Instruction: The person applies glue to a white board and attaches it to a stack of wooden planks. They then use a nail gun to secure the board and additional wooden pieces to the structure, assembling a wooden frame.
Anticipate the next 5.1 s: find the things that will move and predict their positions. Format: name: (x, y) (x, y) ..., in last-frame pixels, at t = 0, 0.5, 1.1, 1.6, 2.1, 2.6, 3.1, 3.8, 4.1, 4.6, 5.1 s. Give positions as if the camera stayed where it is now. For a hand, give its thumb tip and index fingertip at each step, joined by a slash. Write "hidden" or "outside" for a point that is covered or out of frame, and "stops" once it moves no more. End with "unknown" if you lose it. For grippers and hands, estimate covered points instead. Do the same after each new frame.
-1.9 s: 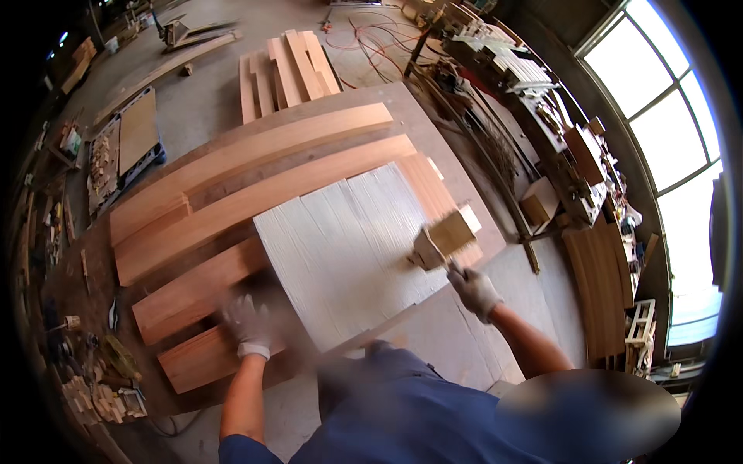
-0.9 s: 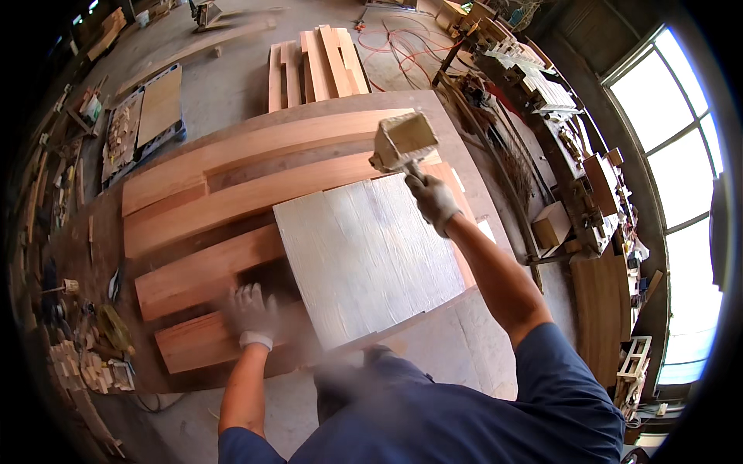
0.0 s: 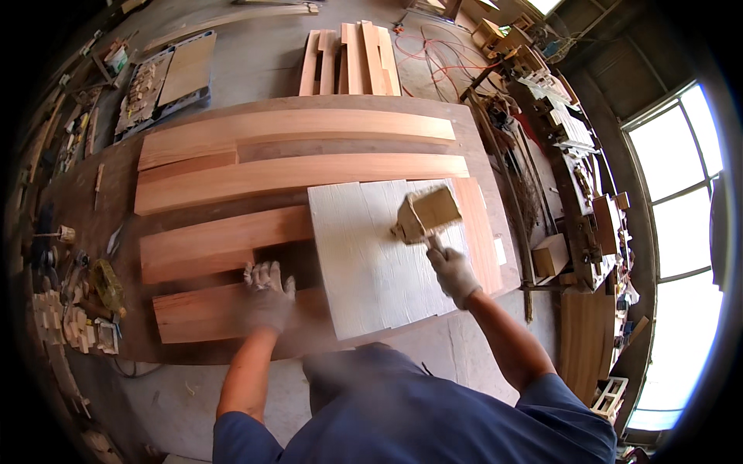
glue roller with square hopper and handle: (427, 215) (414, 236) (385, 228) (427, 279) (451, 321) (484, 259) (469, 169) (498, 266) (474, 157) (505, 273) (506, 255)
left hand: (290, 279)/(275, 263) (291, 279)/(275, 263) (291, 278)/(276, 263) (291, 278)/(277, 263) (285, 274)/(272, 259) (271, 276)/(260, 267) (271, 277)/(259, 267) (271, 280)/(260, 270) stops
right hand: (428, 248)/(434, 265) (418, 272)/(424, 288) (384, 273)/(389, 276) (424, 325)/(427, 318) (447, 352)/(448, 357) (481, 291)/(482, 301) (469, 200)/(467, 213) (500, 296)/(501, 305) (471, 182)/(472, 195) (502, 299)/(502, 306) (505, 284)/(506, 295)

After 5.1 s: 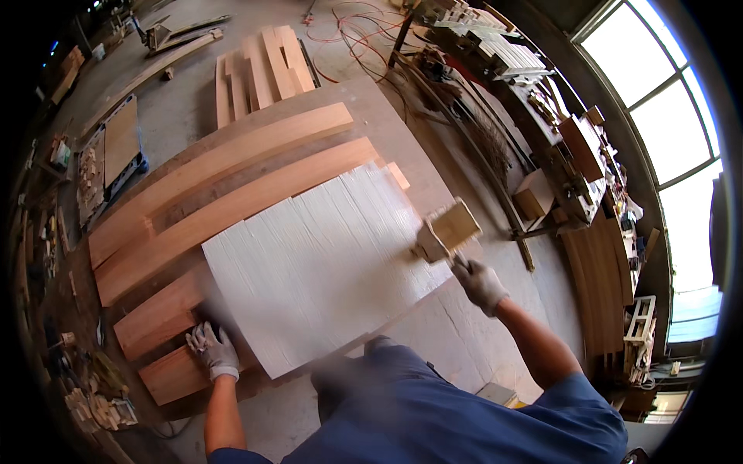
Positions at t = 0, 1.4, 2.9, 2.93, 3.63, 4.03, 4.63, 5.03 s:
glue roller with square hopper and handle: (447, 231) (421, 193) (360, 124) (363, 123) (455, 284) (353, 132) (455, 310) (388, 246)
right hand: (453, 266)/(461, 276) (427, 229)/(438, 238) (370, 158)/(380, 173) (371, 160)/(382, 174) (458, 317)/(464, 325) (359, 167)/(371, 177) (458, 340)/(466, 347) (396, 286)/(410, 291)

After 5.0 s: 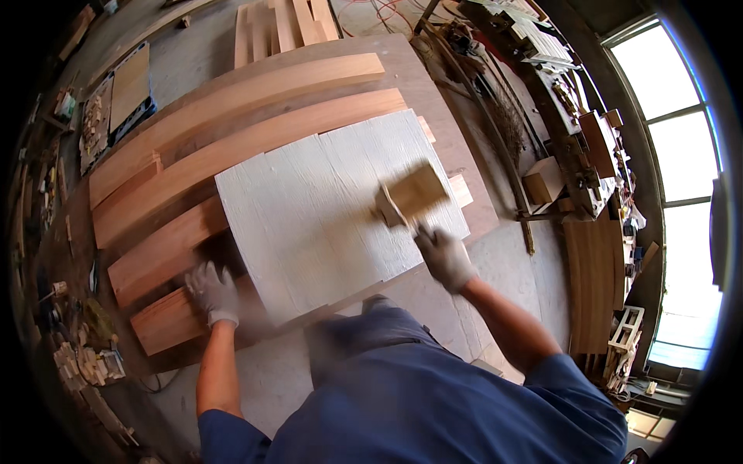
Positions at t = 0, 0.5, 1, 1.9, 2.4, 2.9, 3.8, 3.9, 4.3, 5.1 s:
glue roller with square hopper and handle: (412, 195) (402, 112) (474, 236) (473, 215) (405, 81) (492, 245) (384, 103) (401, 148) (457, 264) (374, 153)
right hand: (416, 236)/(427, 244) (411, 152)/(417, 167) (479, 271)/(485, 281) (476, 242)/(481, 253) (412, 112)/(419, 129) (491, 276)/(494, 291) (385, 140)/(394, 160) (404, 191)/(410, 202) (453, 308)/(457, 317) (376, 196)/(385, 213)

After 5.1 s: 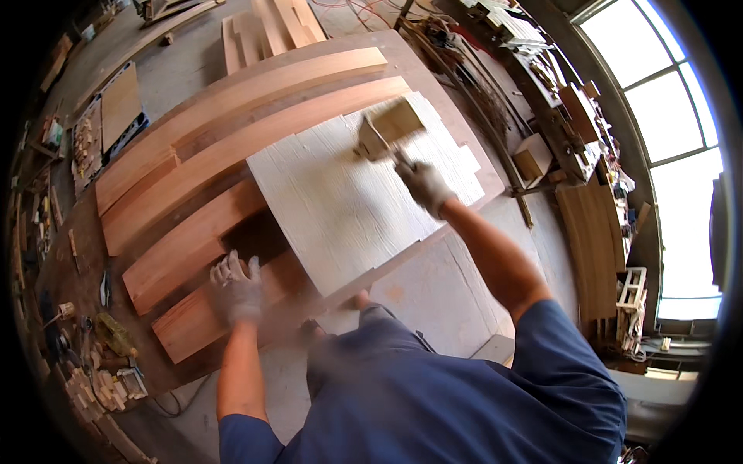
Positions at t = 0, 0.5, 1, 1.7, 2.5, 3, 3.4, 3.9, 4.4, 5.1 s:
glue roller with square hopper and handle: (389, 129) (454, 232) (326, 81) (440, 261) (321, 136) (401, 276) (277, 122) (330, 216) (357, 280) (257, 114)
left hand: (252, 261)/(233, 253) (254, 263)/(231, 250) (255, 270)/(233, 255) (256, 267)/(231, 251) (255, 271)/(230, 257) (255, 265)/(230, 253) (256, 271)/(232, 257) (257, 267)/(232, 253) (239, 285)/(214, 267) (239, 292)/(217, 274)
right hand: (396, 167)/(404, 183) (458, 271)/(462, 286) (337, 111)/(349, 126) (442, 304)/(451, 315) (333, 180)/(346, 192) (407, 318)/(420, 327) (293, 161)/(309, 173) (338, 259)/(353, 263) (364, 322)/(381, 328) (273, 157)/(288, 174)

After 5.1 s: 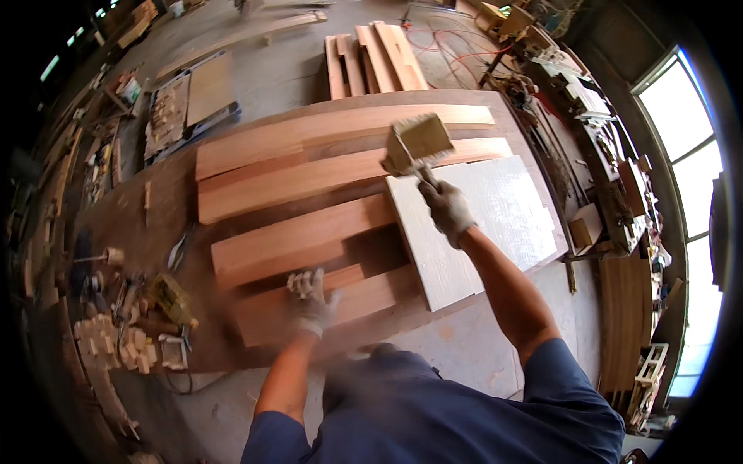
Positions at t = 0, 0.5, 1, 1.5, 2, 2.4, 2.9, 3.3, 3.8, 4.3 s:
glue roller with square hopper and handle: (417, 144) (473, 316) (245, 327) (242, 333) (444, 383) (580, 369) (636, 330) (635, 298) (640, 257) (637, 197)
small glue-stained drip tray: (173, 351) (173, 351) (176, 337) (181, 334) (258, 361) (528, 342) (605, 317) (622, 297) (630, 264) (631, 202)
left hand: (339, 292)/(322, 270) (328, 313)/(303, 292) (193, 346)/(170, 341) (193, 347)/(175, 340) (257, 372)/(229, 356) (488, 353)/(494, 318) (580, 329)/(592, 302) (605, 305)/(612, 290) (616, 272)/(619, 256) (622, 214)/(622, 200)
right hand: (424, 185)/(427, 202) (489, 343)/(493, 356) (281, 359)/(297, 366) (270, 374)/(288, 370) (433, 412)/(433, 412) (552, 394)/(540, 399) (612, 352)/(604, 364) (620, 321)/(612, 331) (634, 278)/(626, 286) (634, 218)/(631, 227)

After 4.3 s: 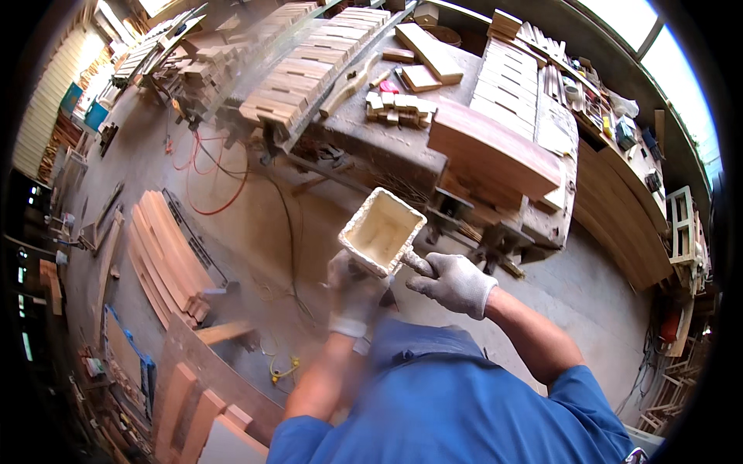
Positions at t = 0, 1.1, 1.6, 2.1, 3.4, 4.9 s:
glue roller with square hopper and handle: (382, 233) (281, 61) (272, 68) hidden hidden hidden
small glue-stained drip tray: (369, 271) (279, 88) (277, 89) hidden hidden hidden
left hand: (393, 272)/(365, 256) (289, 101)/(271, 94) (272, 151)/(246, 140) (384, 318)/(371, 319) (464, 447)/(466, 440) outside
right hand: (413, 284)/(433, 284) (295, 87)/(306, 91) (293, 90)/(312, 82) (291, 246)/(286, 243) outside outside

